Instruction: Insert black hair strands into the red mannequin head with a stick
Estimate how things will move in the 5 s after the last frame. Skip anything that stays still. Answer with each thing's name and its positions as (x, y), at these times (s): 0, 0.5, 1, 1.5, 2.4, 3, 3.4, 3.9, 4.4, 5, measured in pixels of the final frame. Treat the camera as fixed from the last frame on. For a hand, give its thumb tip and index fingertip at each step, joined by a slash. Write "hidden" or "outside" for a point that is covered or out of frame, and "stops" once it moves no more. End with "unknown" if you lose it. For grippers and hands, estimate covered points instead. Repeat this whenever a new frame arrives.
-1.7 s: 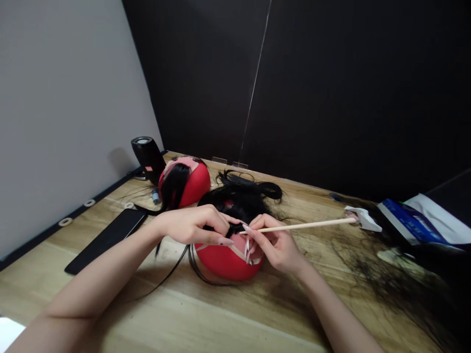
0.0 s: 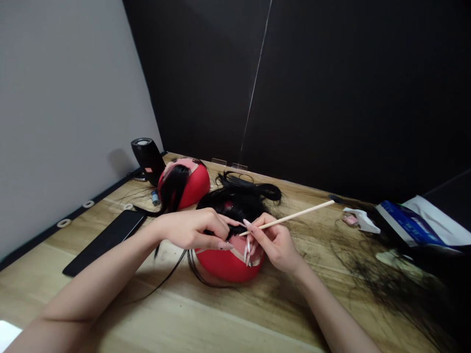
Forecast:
long wooden stick with hook tip: (287, 219) (284, 214) (281, 214) (281, 214) (278, 214) (279, 214) (278, 214) (279, 216) (275, 215) (281, 209)
thin lock of black hair: (177, 263) (171, 274) (206, 283) (204, 283) (186, 253) (188, 247) (188, 247) (185, 257) (185, 263) (188, 263)
left hand: (231, 246)/(204, 244) (231, 237)/(228, 243) (234, 242)/(232, 245) (236, 236)/(232, 244) (240, 295)/(233, 295) (234, 310)/(227, 314) (239, 309)/(229, 311) outside outside outside
right hand: (249, 226)/(253, 235) (259, 216)/(254, 227) (259, 214)/(255, 226) (260, 214)/(255, 226) (260, 214)/(255, 225) (258, 219)/(254, 227) (259, 218)/(255, 226) (259, 221)/(254, 230) (257, 220)/(255, 231) (257, 216)/(261, 227)

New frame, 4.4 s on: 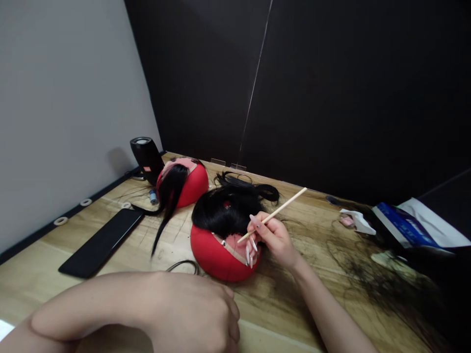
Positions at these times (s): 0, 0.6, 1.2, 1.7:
long wooden stick with hook tip: (272, 215) (277, 209) (295, 213) (293, 208)
left hand: outside outside/(205, 352) (222, 327)/(218, 326) (230, 314)/(222, 314)
right hand: (254, 219)/(252, 231) (254, 216)/(258, 227) (258, 219)/(261, 232) (265, 210)/(266, 220)

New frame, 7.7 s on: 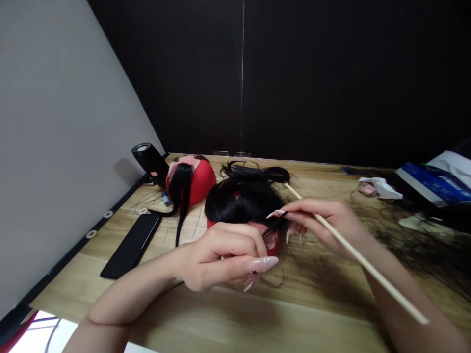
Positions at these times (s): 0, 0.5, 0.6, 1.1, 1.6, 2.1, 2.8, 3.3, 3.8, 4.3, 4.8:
long wooden stick with hook tip: (353, 252) (433, 212) (424, 206) (398, 192) (309, 218) (350, 189) (312, 207) (314, 209) (321, 220) (320, 218) (323, 223)
thin lock of black hair: (177, 285) (202, 271) (200, 270) (232, 253) (253, 276) (221, 279) (199, 265) stops
left hand: (267, 264)/(244, 291) (234, 204)/(224, 232) (232, 202)/(221, 230) (225, 325)/(194, 311) (246, 297)/(219, 293) (242, 254)/(235, 265) (246, 251)/(232, 260) (247, 252)/(230, 258) stops
right hand: (285, 214)/(277, 217) (358, 200)/(349, 200) (366, 197)/(360, 198) (378, 168)/(321, 177) (268, 215)/(263, 229) (307, 174)/(303, 181) (263, 216)/(266, 224) (263, 217)/(263, 228) (266, 220)/(263, 234) stops

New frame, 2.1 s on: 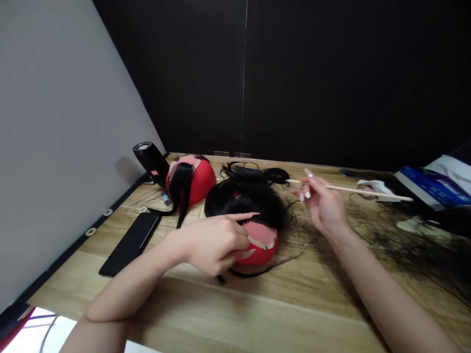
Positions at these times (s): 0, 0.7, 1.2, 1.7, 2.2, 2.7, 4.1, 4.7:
long wooden stick with hook tip: (349, 190) (311, 207) (313, 210) (320, 221) (319, 218) (322, 224) (327, 238) (327, 239)
thin lock of black hair: (220, 277) (198, 263) stops
left hand: (241, 253)/(234, 264) (245, 250)/(231, 259) stops
right hand: (307, 175)/(303, 182) (263, 216)/(266, 224) (263, 216)/(262, 228) (265, 220)/(263, 233) (264, 220)/(263, 234) (264, 220)/(261, 232) (264, 226)/(259, 233) (265, 226)/(259, 234)

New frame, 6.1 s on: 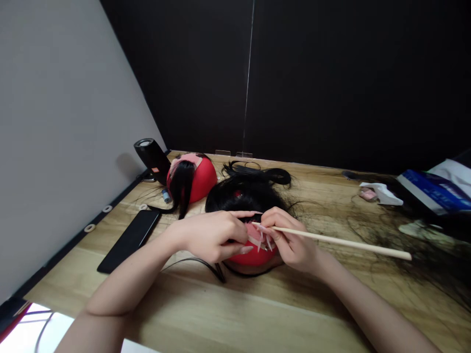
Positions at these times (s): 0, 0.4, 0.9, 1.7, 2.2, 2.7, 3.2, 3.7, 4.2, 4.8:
long wooden stick with hook tip: (333, 240) (333, 241) (325, 224) (321, 214) (305, 204) (303, 203) (300, 203) (300, 205) (306, 208) (304, 208)
thin lock of black hair: (200, 261) (200, 261) (200, 261) (200, 261) (208, 265) (219, 268) (180, 261) hidden hidden hidden
left hand: (248, 250)/(231, 257) (248, 251)/(228, 255) (247, 251)/(227, 254) (248, 251)/(228, 256) (249, 233)/(241, 238) (250, 226)/(246, 231) (262, 282)/(251, 282) (260, 288)/(252, 289) (262, 286)/(250, 290) (262, 288)/(250, 292)
right hand: (267, 226)/(262, 234) (268, 228)/(262, 235) (266, 222)/(266, 234) (266, 218)/(264, 232) (276, 207)/(267, 217) (277, 206)/(269, 217) (276, 205)/(270, 215) (276, 207)/(268, 217) (276, 213)/(268, 218) (279, 215)/(271, 221)

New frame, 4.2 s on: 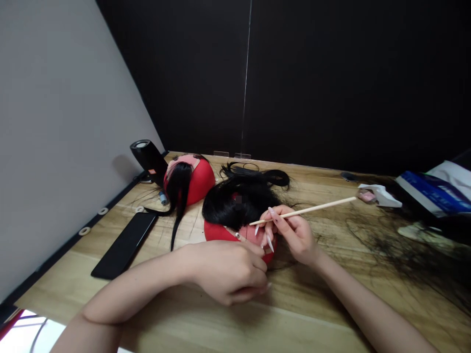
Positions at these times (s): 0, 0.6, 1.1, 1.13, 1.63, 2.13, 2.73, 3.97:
long wooden stick with hook tip: (303, 211) (301, 211) (304, 213) (304, 214) (298, 208) (299, 204) (312, 202) (458, 151)
left hand: (259, 292)/(247, 296) (259, 294)/(246, 298) (253, 322)/(241, 322) (253, 324)/(241, 324) (250, 317)/(237, 318) (253, 311)/(239, 315) (250, 305)/(240, 306) (254, 222)/(246, 241)
right hand: (273, 216)/(265, 221) (276, 217)/(269, 224) (275, 219)/(267, 228) (275, 219)/(267, 228) (275, 213)/(268, 223) (271, 209)/(270, 222) (275, 206)/(276, 216) (429, 142)/(385, 161)

